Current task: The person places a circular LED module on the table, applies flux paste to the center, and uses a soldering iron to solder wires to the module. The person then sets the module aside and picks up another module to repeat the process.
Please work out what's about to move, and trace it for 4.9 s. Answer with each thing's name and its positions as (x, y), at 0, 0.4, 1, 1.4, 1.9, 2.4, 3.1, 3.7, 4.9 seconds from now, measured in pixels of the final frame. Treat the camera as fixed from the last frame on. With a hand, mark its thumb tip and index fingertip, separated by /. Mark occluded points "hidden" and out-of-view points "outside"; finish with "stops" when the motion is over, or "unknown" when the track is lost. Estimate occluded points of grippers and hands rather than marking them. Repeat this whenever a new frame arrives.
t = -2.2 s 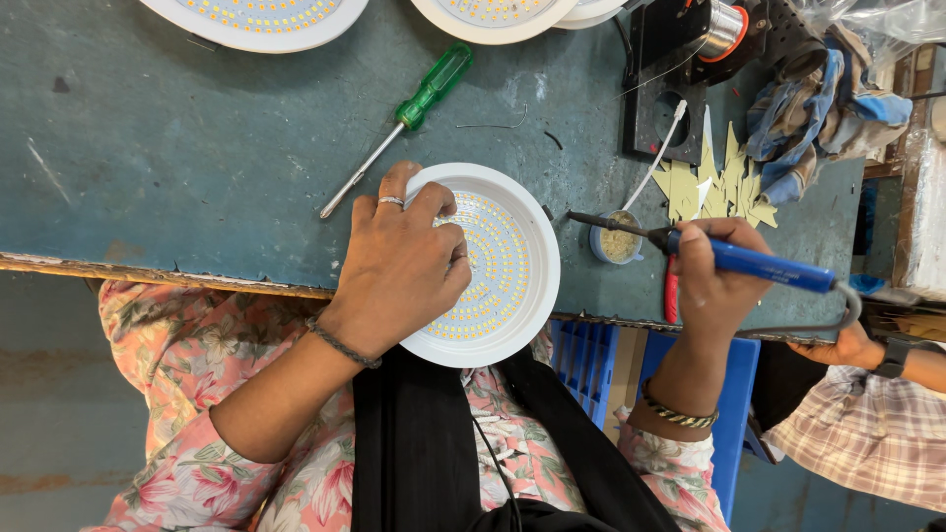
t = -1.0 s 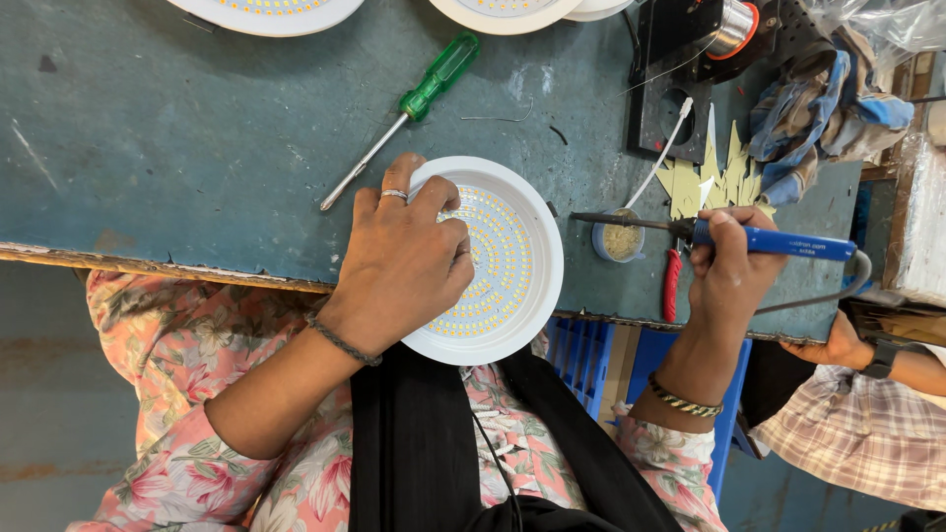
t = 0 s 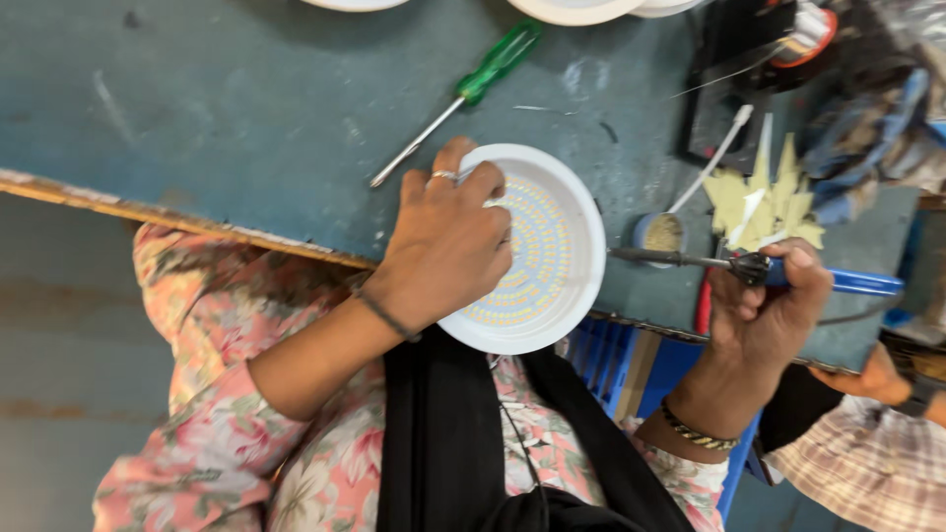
blue soldering iron: (760, 270) (699, 265) (689, 270) (686, 284) (702, 299) (719, 303) (631, 278) (599, 234) (585, 228)
round white LED module: (508, 248) (512, 248) (510, 249) (511, 248) (512, 248) (513, 249) (510, 251) (496, 239) (485, 232)
left hand: (499, 241)/(486, 235) (498, 239)/(487, 234) (494, 236)/(485, 231) (494, 236)/(486, 230) (498, 243)/(487, 236) (498, 242)/(483, 238) (463, 248)/(486, 230) (463, 255)/(475, 221) (448, 266)/(468, 228)
right hand: (803, 254)/(771, 266) (706, 245)/(689, 254) (681, 249)/(671, 256) (674, 262)/(670, 269) (681, 280)/(683, 281) (726, 287)/(741, 281) (640, 329)/(654, 274) (574, 274)/(603, 235) (559, 267)/(586, 234)

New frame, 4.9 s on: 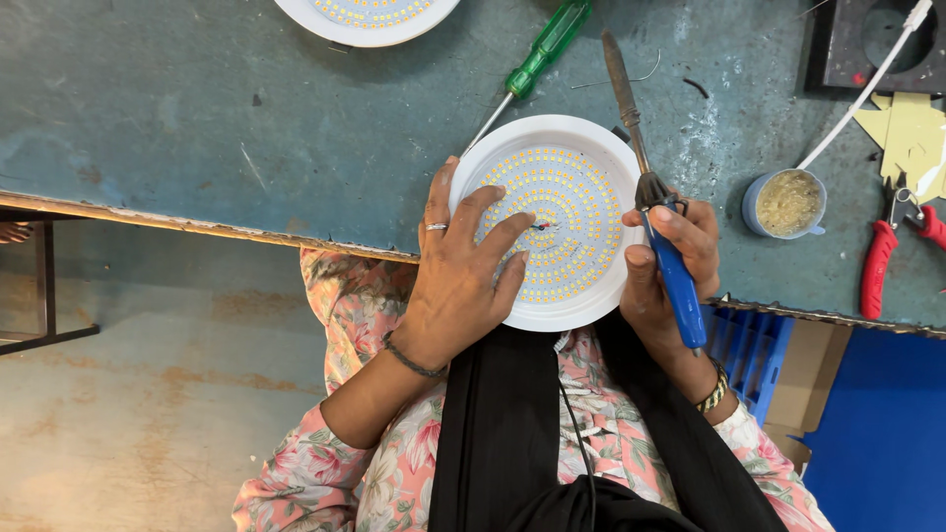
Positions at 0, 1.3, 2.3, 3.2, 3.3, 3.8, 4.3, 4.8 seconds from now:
blue soldering iron: (655, 207) (653, 210) (825, 268) (924, 202) outside (696, 177) (680, 184) (682, 185)
small blue cup of flux paste: (785, 204) (785, 204) (785, 204) (801, 210) (805, 220) (601, 233) stops
round white LED module: (545, 223) (546, 228) (528, 237) (552, 228) (554, 227) (554, 223) stops
left hand: (517, 260)/(530, 221) (546, 260)/(556, 247) (529, 247)/(522, 240) (539, 239)/(534, 235) (537, 242)/(535, 238) (538, 234)/(534, 231) (535, 230)/(532, 227) (535, 228)/(532, 223)
right hand: (627, 252)/(657, 213) (620, 254)/(656, 215) (767, 301)/(825, 275) (748, 225)/(890, 208) (743, 243)/(909, 232) (592, 272)/(663, 221) (585, 267)/(641, 228) (582, 272)/(641, 234)

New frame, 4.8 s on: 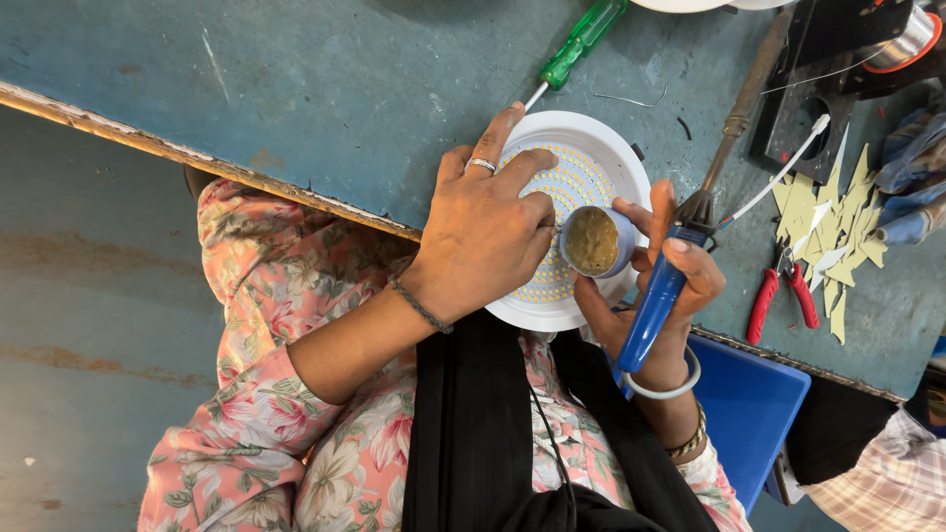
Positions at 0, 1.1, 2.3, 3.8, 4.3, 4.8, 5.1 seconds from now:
blue soldering iron: (695, 216) (819, 270) (752, 286) (868, 213) (830, 115) (837, 126) (862, 217)
small blue cup of flux paste: (597, 241) (717, 244) (705, 266) stops
right hand: (571, 276)/(661, 252) (682, 262)/(801, 272) (743, 270)/(744, 269) (893, 192)/(874, 196) (840, 88)/(824, 98) (847, 101)/(831, 111) (896, 188)/(867, 199)

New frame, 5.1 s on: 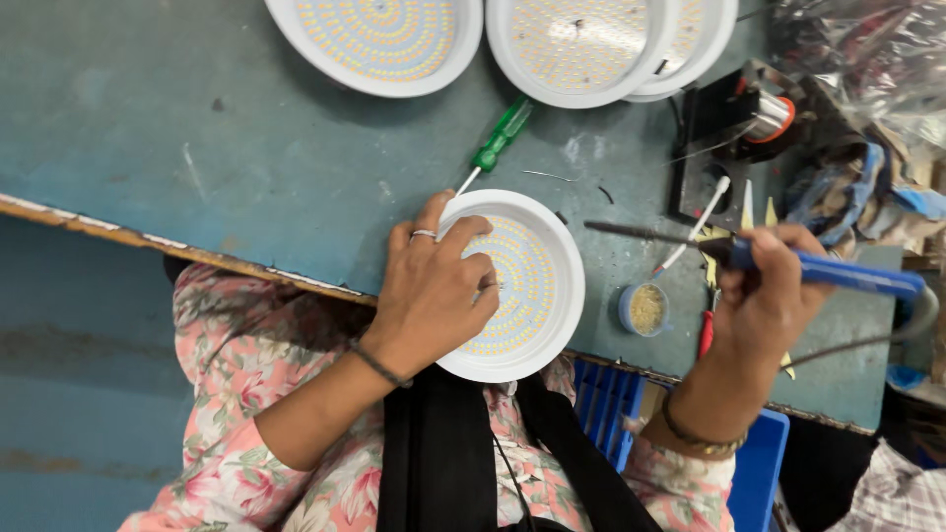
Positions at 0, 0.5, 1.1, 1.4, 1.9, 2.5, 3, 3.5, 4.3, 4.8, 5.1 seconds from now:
blue soldering iron: (751, 256) (719, 194) (750, 219) (710, 312) (668, 310) (690, 314) (689, 323) (567, 301) (557, 299) (560, 303) (638, 323)
left hand: (488, 286)/(479, 282) (488, 288)/(480, 283) (490, 284)/(481, 278) (489, 282)/(481, 277) (486, 279)/(480, 279) (488, 281)/(480, 277) (492, 282)/(485, 267) (469, 294)/(473, 270) (484, 301)/(475, 298) (479, 298)/(472, 290) (479, 292)/(475, 289)
right hand: (769, 230)/(752, 240) (727, 177)/(720, 182) (767, 201)/(760, 204) (724, 297)/(715, 301) (658, 293)/(657, 295) (692, 298)/(689, 302) (711, 320)/(703, 310) (561, 348)/(582, 305) (548, 340)/(564, 298) (552, 343)/(570, 302) (627, 369)/(655, 328)

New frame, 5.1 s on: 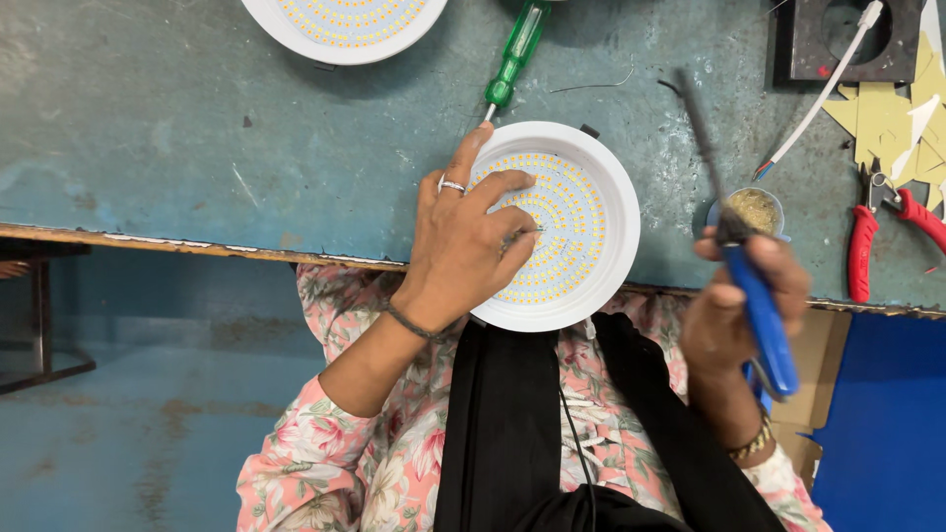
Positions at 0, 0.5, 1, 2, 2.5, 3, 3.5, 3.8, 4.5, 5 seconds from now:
blue soldering iron: (735, 241) (860, 230) (841, 204) (657, 175) (658, 175) (660, 173) (696, 181) (822, 185) (919, 205) (849, 255)
small blue cup of flux paste: (749, 214) (749, 214) (741, 220) (578, 229) (577, 229) (582, 227) (605, 230) (689, 216) (780, 205) (780, 205)
left hand: (527, 239)/(521, 236) (519, 241)/(520, 234) (522, 242)/(518, 236) (528, 222)/(525, 223) (528, 223)/(524, 222) (527, 222)/(524, 222) (525, 229)/(526, 230) (526, 224)/(524, 229) stops
right hand: (722, 299)/(763, 242) (800, 271)/(841, 242) (698, 246)/(814, 212) (567, 272)/(622, 218) (565, 272)/(620, 218) (570, 271)/(627, 215) (593, 272)/(665, 216) (660, 258)/(783, 233) (790, 233)/(896, 222) (896, 250)/(884, 230)

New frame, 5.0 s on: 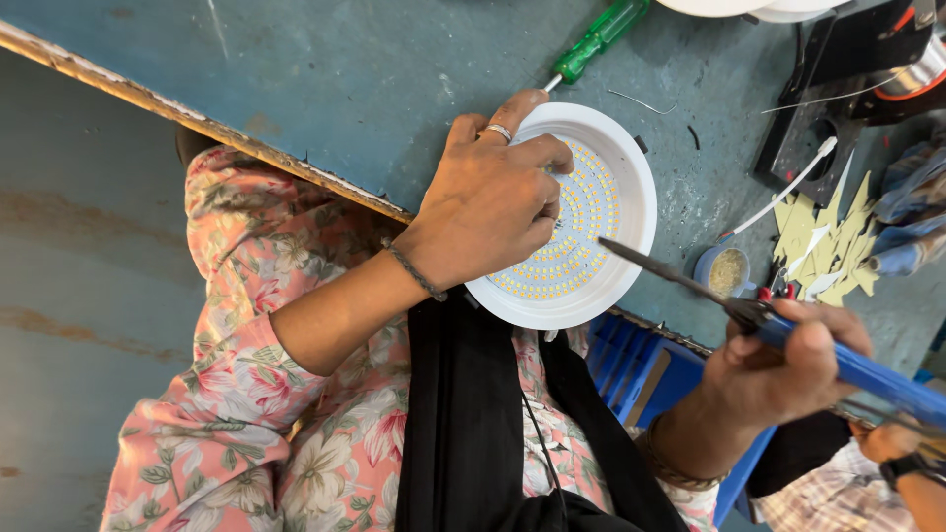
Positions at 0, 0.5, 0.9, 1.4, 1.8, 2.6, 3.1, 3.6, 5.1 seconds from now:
blue soldering iron: (783, 331) (759, 287) (757, 281) (773, 301) (765, 295) (885, 242) (841, 152) (866, 175) (774, 294)
right hand: (824, 339)/(811, 320) (779, 270)/(763, 275) (769, 262)/(753, 272) (780, 277)/(785, 282) (766, 275)/(766, 281) (912, 206)/(905, 212) (858, 125)/(834, 130) (887, 148)/(862, 154) (792, 276)/(791, 279)

